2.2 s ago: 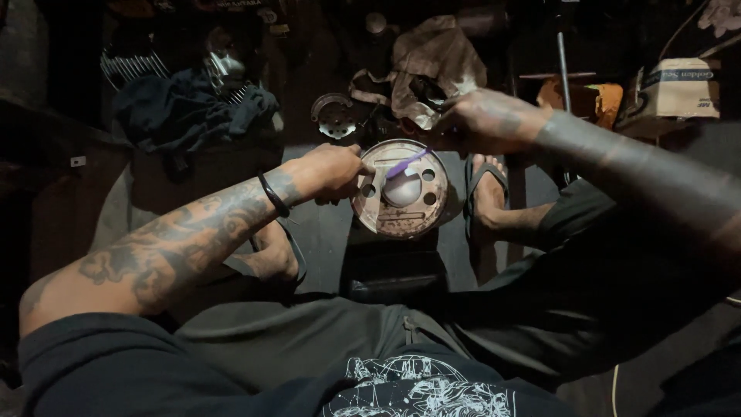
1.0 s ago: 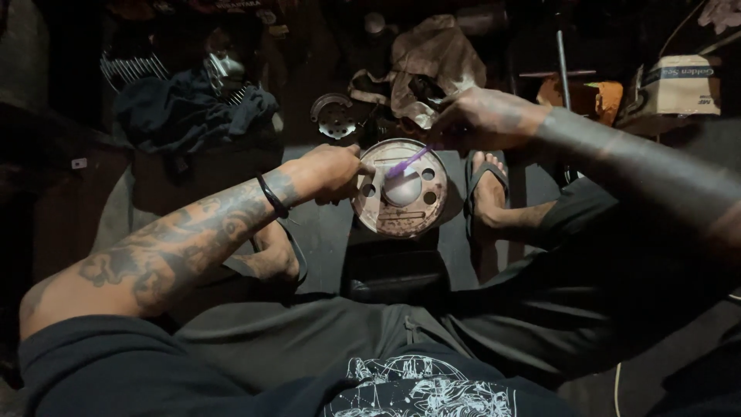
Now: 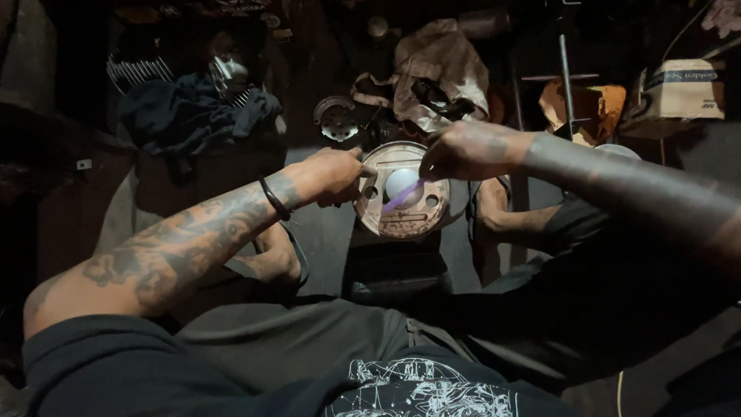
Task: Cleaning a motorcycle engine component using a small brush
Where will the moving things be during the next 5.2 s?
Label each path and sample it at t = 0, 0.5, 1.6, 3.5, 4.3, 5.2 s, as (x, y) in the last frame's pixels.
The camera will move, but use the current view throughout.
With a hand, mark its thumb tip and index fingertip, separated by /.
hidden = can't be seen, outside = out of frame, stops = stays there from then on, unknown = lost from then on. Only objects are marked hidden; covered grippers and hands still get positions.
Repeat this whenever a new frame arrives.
purple toothbrush: (406, 192) (406, 182) (404, 195) (404, 193) (402, 192) (410, 169)
right hand: (438, 176)/(420, 170) (438, 165)/(424, 163) (437, 176)/(424, 172) (438, 180)/(426, 173) (445, 172)/(428, 168) (457, 155)/(441, 148)

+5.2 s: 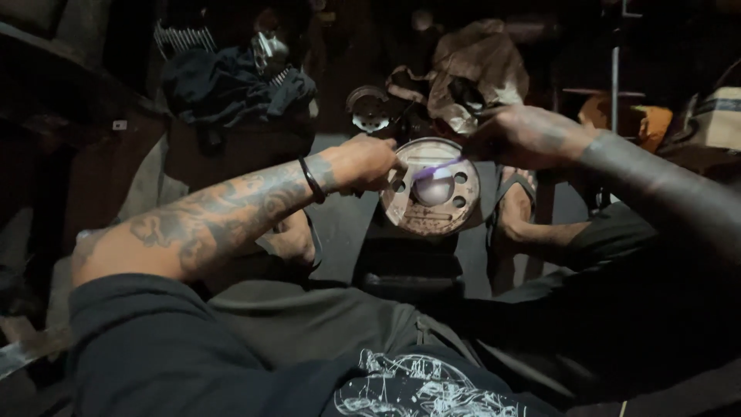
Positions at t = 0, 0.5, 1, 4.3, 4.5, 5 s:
purple toothbrush: (442, 166) (446, 163) (439, 181) (568, 85) (522, 158) (477, 221)
left hand: (385, 187)/(392, 177) (386, 192)/(385, 174) (387, 191)/(386, 170) (385, 187)/(392, 167) (400, 184)/(410, 164) (425, 202)/(430, 175)
right hand: (493, 156)/(477, 148) (483, 160)/(473, 153) (476, 166)/(464, 163) (631, 99)/(611, 74) (543, 181)/(539, 162) (483, 230)/(480, 214)

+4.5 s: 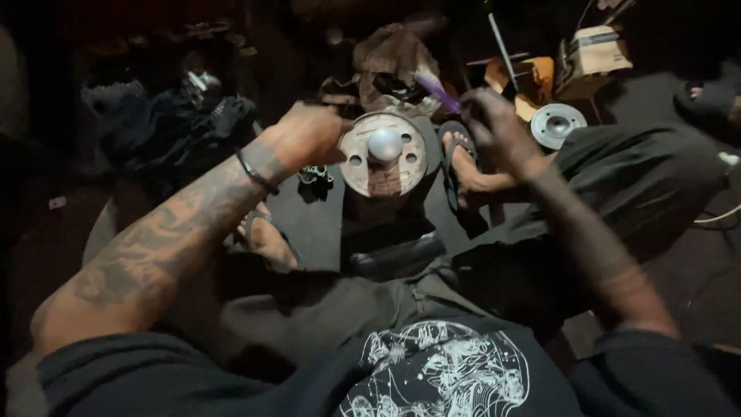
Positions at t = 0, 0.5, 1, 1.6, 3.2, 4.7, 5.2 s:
purple toothbrush: (445, 97) (420, 169) (426, 154) (420, 158) (402, 187) (411, 181) (409, 190)
left hand: (338, 154)/(344, 133) (366, 164)/(363, 137) (374, 197)/(346, 129) (371, 159)/(368, 89) (374, 174)/(383, 125) (380, 176)/(380, 129) (366, 184)/(385, 131)
right hand: (470, 114)/(461, 97) (428, 176)/(422, 162) (428, 174)/(430, 143) (427, 195)/(430, 173) (406, 238)/(411, 206) (409, 224)/(411, 196) (403, 232)/(412, 201)

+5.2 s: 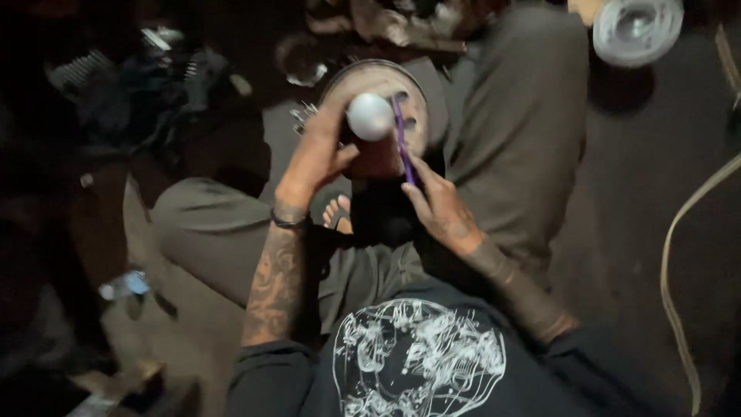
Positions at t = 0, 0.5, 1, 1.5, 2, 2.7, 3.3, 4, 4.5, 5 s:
purple toothbrush: (403, 141) (398, 149) (382, 145) (380, 141) (384, 136) (380, 141) (383, 131) (405, 134) (406, 128) (419, 143)
left hand: (357, 148)/(358, 86) (351, 154)/(341, 102) (340, 160)/(332, 106) (339, 157)/(328, 102) (348, 163)/(326, 115) (342, 175)/(332, 121) (354, 163)/(331, 120) (336, 165)/(324, 126) (332, 153)/(308, 119) (329, 149)/(308, 118)
right hand: (407, 188)/(409, 153) (405, 177)/(402, 146) (401, 183)/(393, 153) (406, 186)/(394, 157) (411, 184)/(398, 155) (404, 175)/(385, 145) (411, 169)/(395, 141) (441, 185)/(422, 151) (443, 177)/(424, 144) (486, 198)/(442, 156)

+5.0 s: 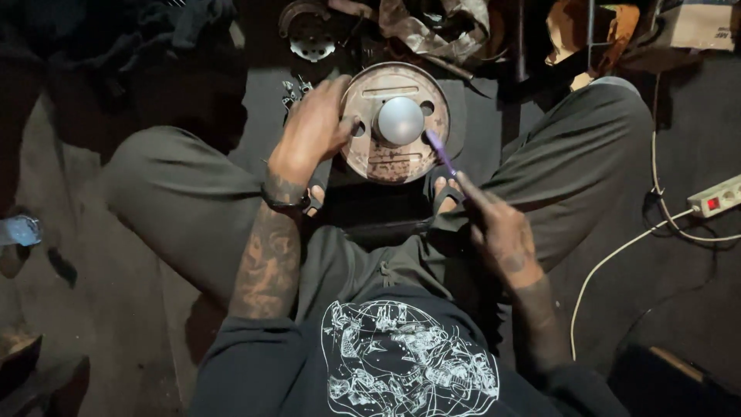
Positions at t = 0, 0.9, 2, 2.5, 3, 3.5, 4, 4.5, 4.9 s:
purple toothbrush: (442, 156) (409, 195) (484, 57) (424, 138) (421, 117) (412, 138) (435, 108) (417, 123) (419, 131)
left hand: (351, 120)/(346, 79) (356, 122)/(347, 82) (346, 117)/(331, 80) (324, 124)/(326, 92) (332, 133)/(332, 89) (337, 130)/(336, 91) (341, 134)/(338, 81) (340, 127)/(344, 90) (341, 126)/(347, 88)
right hand: (477, 230)/(461, 178) (446, 262)/(425, 212) (515, 84)/(502, 84) (442, 132)/(466, 135) (441, 110)/(467, 109) (429, 123)/(457, 113) (444, 104)/(479, 103) (434, 112)/(463, 105) (434, 116)/(466, 110)

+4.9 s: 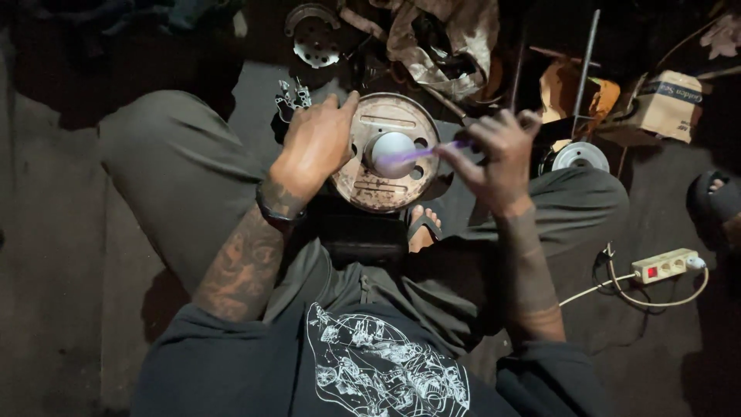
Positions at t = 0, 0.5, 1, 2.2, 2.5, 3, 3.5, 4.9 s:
purple toothbrush: (421, 153) (426, 146) (442, 129) (427, 137) (449, 116) (439, 124) (416, 160) (428, 147)
right hand: (439, 142)/(467, 142) (440, 142)/(472, 138) (458, 131)/(488, 114) (454, 137)/(480, 128) (467, 123)/(496, 121) (457, 128)/(488, 124) (435, 148)/(462, 135) (446, 141)/(476, 133)

